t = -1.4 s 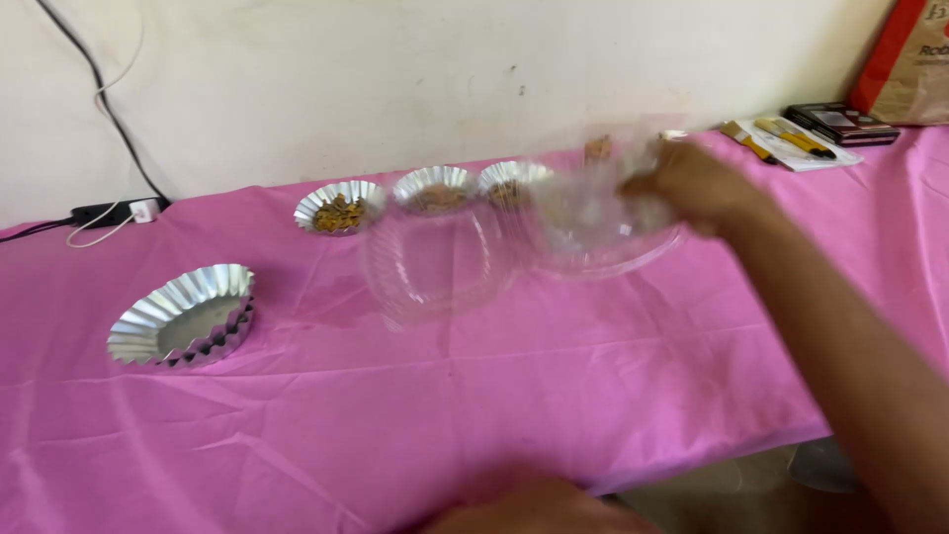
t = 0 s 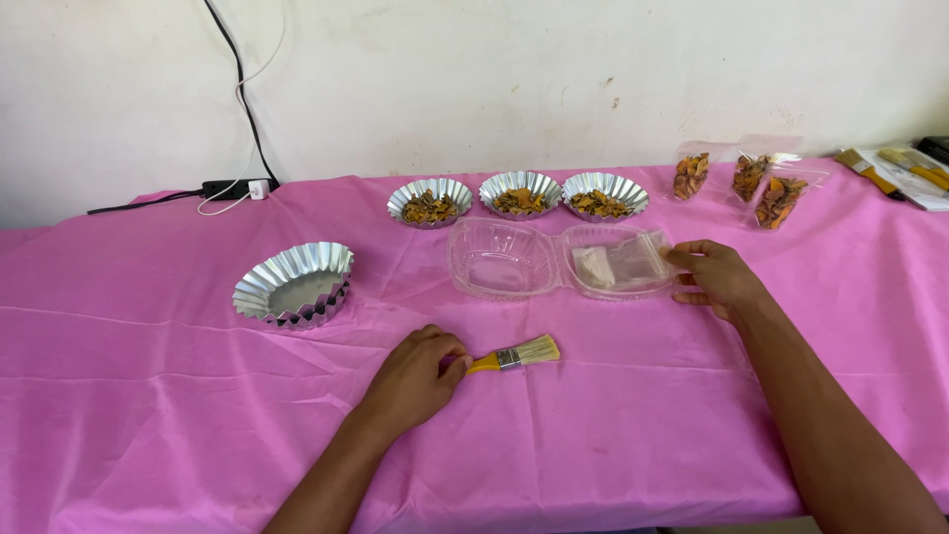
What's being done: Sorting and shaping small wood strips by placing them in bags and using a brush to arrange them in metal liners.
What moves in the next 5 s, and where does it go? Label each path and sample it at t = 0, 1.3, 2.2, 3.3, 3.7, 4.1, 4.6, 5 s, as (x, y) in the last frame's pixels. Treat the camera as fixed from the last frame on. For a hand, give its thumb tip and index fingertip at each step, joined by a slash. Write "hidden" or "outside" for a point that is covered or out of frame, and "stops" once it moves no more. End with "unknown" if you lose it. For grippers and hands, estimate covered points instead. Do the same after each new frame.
yellow-handled brush: (497, 359) (490, 363) (653, 486) (440, 288) (464, 336) (457, 338) (481, 352) (446, 336)
fluted metal liner with wood strips: (430, 202) (408, 147) (507, 360) (511, 370) stops
left hand: (464, 360)/(460, 370) (378, 187)/(382, 193) (450, 422)/(459, 385) (439, 265)/(452, 280) (479, 329)/(477, 322) (478, 320)/(481, 315) (489, 345)/(495, 329) (473, 322)/(480, 313)
right hand: (665, 252)/(674, 254) (648, 263)/(637, 261) (686, 508)/(666, 465) (523, 343)/(514, 336) (545, 331)/(538, 334) (548, 337)/(545, 337) (550, 340)/(547, 327) (548, 337)/(533, 330)

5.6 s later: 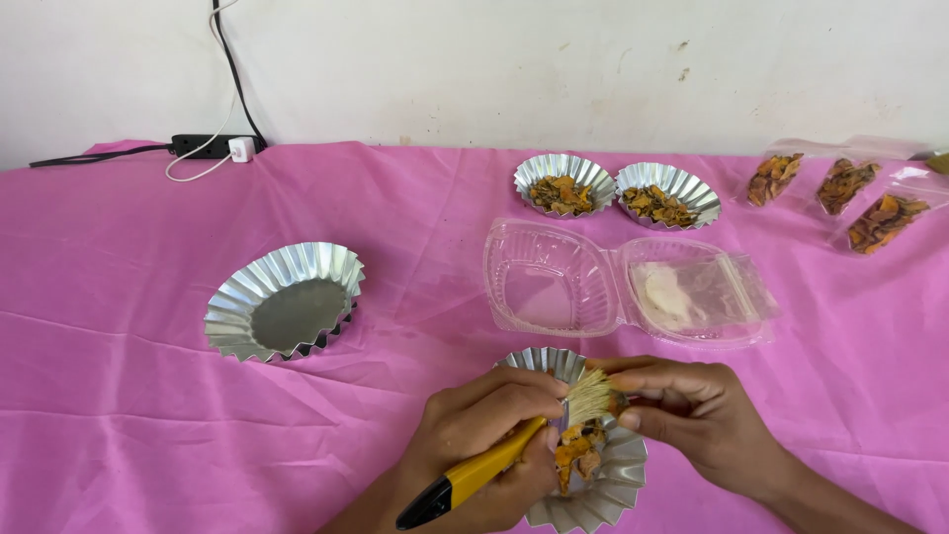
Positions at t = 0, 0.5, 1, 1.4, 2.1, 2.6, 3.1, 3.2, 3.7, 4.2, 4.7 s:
yellow-handled brush: (507, 448) (529, 450) (537, 456) (545, 473) (555, 461) (553, 439) (511, 491) (523, 487) (513, 485) (532, 480) (520, 497)
small dark brown wood chip: (614, 398) (641, 382) (626, 381) (631, 374) (633, 368) (646, 386) (617, 424) (619, 421) (629, 404) (642, 401) (622, 408)
left hand: (542, 424)/(558, 412) (563, 436)/(573, 426) (557, 443)/(574, 434) (571, 450)/(589, 441) (556, 452)/(577, 449) (575, 441)/(585, 420) (545, 464)/(558, 455) (545, 464)/(562, 463) (556, 461)/(568, 447) (569, 466)/(576, 444) (552, 462)/(570, 460)
right hand: (626, 418)/(609, 378) (640, 395)/(613, 371) (630, 403)/(604, 362) (636, 386)/(610, 350) (635, 390)/(612, 351) (635, 414)/(610, 385) (618, 436)/(592, 403) (624, 432)/(599, 395) (647, 417)/(621, 376) (641, 417)/(616, 375) (631, 420)/(605, 377)

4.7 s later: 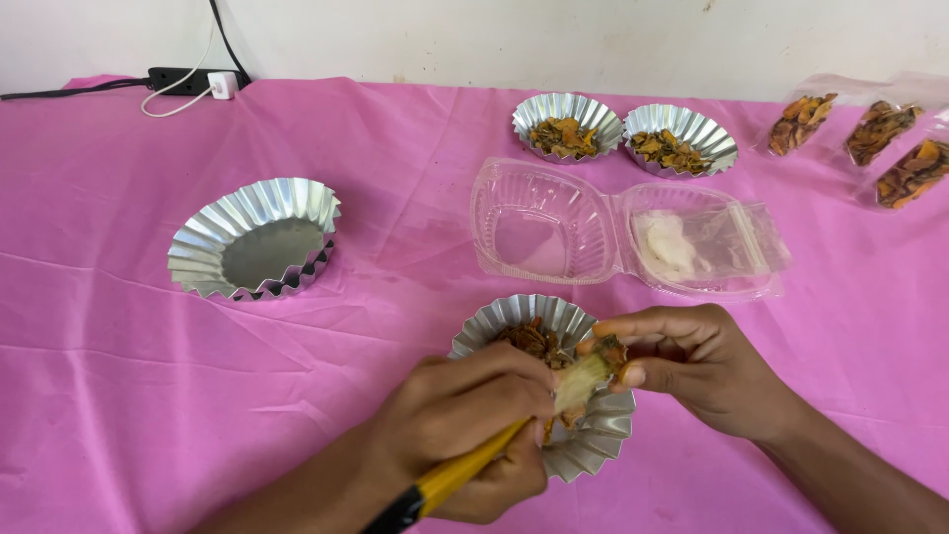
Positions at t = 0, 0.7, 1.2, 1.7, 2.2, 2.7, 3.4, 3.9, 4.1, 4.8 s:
yellow-handled brush: (489, 449) (506, 435) (484, 441) (474, 430) (436, 409) (450, 425) (465, 438) (454, 440) (445, 440) (475, 450)
small dark brown wood chip: (609, 356) (614, 354) (618, 352) (595, 278) (520, 247) stops
left hand: (527, 414)/(547, 411) (551, 410)/(560, 387) (525, 410)/(542, 403) (506, 390)/(535, 375) (467, 356)/(490, 340) (477, 380)/(506, 366) (492, 402)/(515, 399) (495, 398)/(510, 395) (491, 405)/(505, 397) (498, 418)/(502, 427)
right hand: (624, 376)/(599, 330) (616, 350)/(603, 330) (624, 378)/(600, 323) (600, 295)/(591, 258) (573, 350)/(565, 339) (546, 373)/(553, 373) (605, 350)/(580, 328) (611, 360)/(586, 341) (606, 367)/(579, 347) (623, 365)/(608, 338)

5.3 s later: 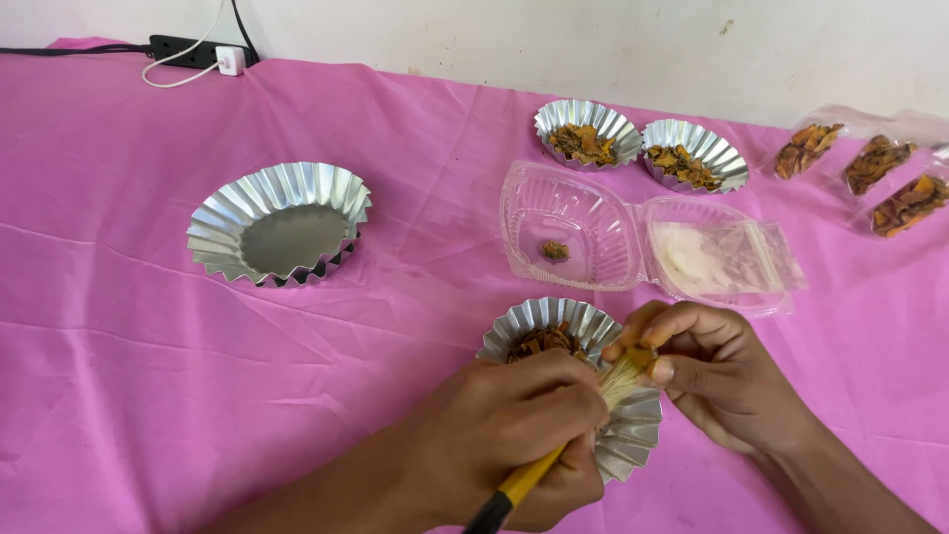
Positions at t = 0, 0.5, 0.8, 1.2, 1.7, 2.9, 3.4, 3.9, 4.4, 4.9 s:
yellow-handled brush: (549, 457) (535, 442) (530, 443) (553, 463) (563, 465) (548, 468) (534, 467) stops
curved tan wood chip: (639, 357) (629, 331) (630, 320) (607, 329) hidden (644, 268) (560, 243) stops
left hand: (560, 420)/(579, 432) (548, 394)/(578, 389) (563, 391)/(588, 382) (562, 420)/(571, 429) (586, 419)/(601, 404) (562, 404)/(583, 393) (548, 394)/(560, 388) (540, 407)/(557, 412) (547, 399)/(570, 405) (558, 398)/(588, 402)
right hand: (650, 370)/(647, 346) (649, 366)/(625, 323) (638, 360)/(621, 311) (627, 362)/(612, 311) (628, 356)/(624, 306) (640, 279)/(652, 258) (592, 377)/(603, 377) (591, 380)/(610, 375) (624, 368)/(590, 338) (629, 368)/(607, 344)

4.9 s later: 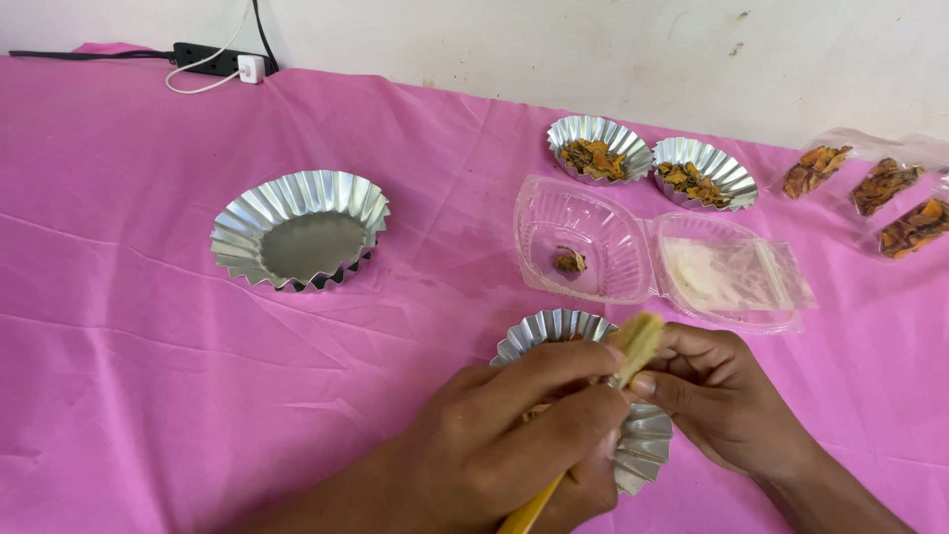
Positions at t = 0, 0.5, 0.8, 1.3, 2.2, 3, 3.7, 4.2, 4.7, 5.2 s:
yellow-handled brush: (556, 475) (556, 469) (559, 454) (542, 446) (560, 464) (559, 454) (552, 442) (555, 454) (558, 454) (562, 443)
long orange wood strip: (626, 349) (631, 361) (639, 371) (629, 376) (621, 377) (633, 367) (622, 365) (617, 369) (605, 380) (623, 367)
left hand: (575, 411)/(605, 416) (563, 430)/(573, 446) (610, 417)/(625, 380) (592, 394)/(603, 399) (596, 409)/(598, 410) (602, 401)/(604, 402) (595, 395)/(598, 387) (600, 404)/(603, 392) (588, 412)/(583, 402) (591, 424)/(584, 416)
right hand: (640, 383)/(617, 358) (648, 378)/(620, 345) (646, 395)/(622, 352) (624, 405)/(605, 361) (628, 410)/(611, 363) (630, 404)/(612, 362) (631, 393)/(610, 360) (622, 398)/(598, 365) (606, 403)/(586, 365) (628, 388)/(613, 353)

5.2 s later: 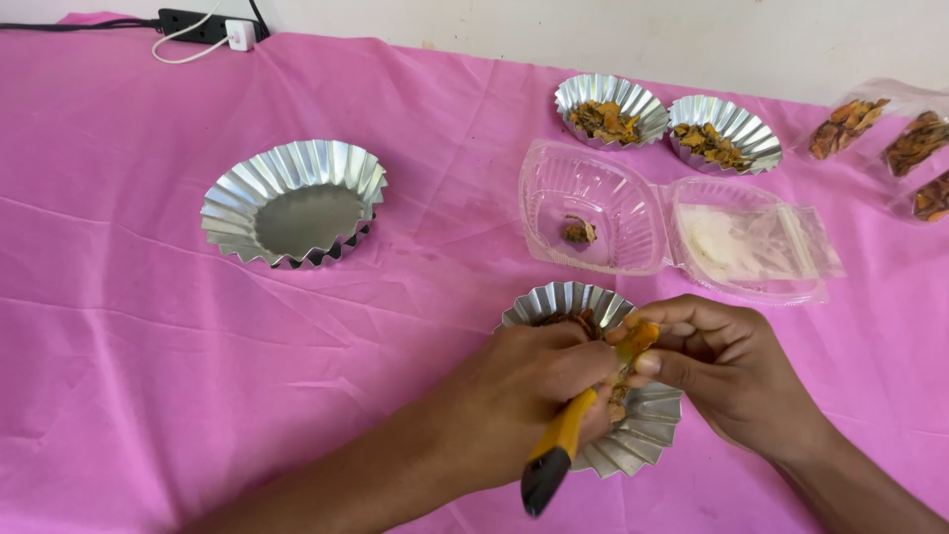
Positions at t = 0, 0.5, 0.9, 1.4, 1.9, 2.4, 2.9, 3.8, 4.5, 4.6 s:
yellow-handled brush: (571, 420) (530, 408) (542, 422) (546, 422) (526, 409) (522, 395) (532, 403) (529, 418) (536, 420) (544, 417)
long orange wood strip: (638, 341) (638, 342) (664, 326) (662, 353) (664, 331) (610, 228) stops
left hand: (602, 399)/(595, 392) (600, 367)/(629, 328) (614, 391)/(646, 358) (613, 379)/(645, 350) (603, 367)/(625, 345) (560, 328)/(589, 300) (586, 335)/(603, 312) (587, 346)/(620, 329) (604, 369)/(634, 352) (616, 366)/(634, 339)
right hand: (640, 361)/(625, 326) (650, 356)/(638, 327) (674, 361)/(651, 314) (660, 372)/(640, 328) (666, 360)/(648, 315) (630, 222)/(635, 202) (606, 396)/(595, 388) (611, 349)/(584, 350) (660, 355)/(641, 333) (657, 352)/(640, 332)

